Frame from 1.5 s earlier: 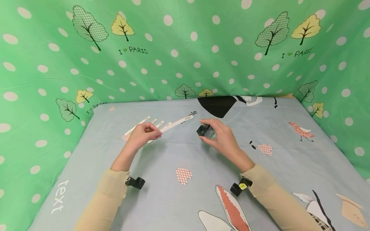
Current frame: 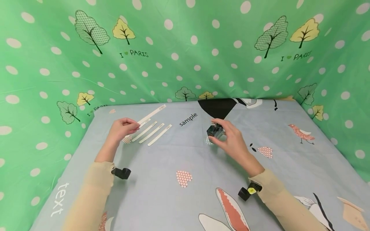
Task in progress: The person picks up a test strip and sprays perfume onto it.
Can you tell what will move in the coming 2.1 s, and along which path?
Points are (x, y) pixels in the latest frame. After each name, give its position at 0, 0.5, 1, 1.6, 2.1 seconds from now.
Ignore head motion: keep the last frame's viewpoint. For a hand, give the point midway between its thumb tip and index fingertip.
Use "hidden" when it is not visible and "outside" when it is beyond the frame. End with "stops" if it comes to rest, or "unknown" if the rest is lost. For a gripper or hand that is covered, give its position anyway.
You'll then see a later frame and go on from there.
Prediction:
white paper test strip: (151, 114) (135, 114) (132, 121) (130, 125) (130, 127)
left hand: (134, 125) (121, 124) (116, 130) (113, 132) (109, 133)

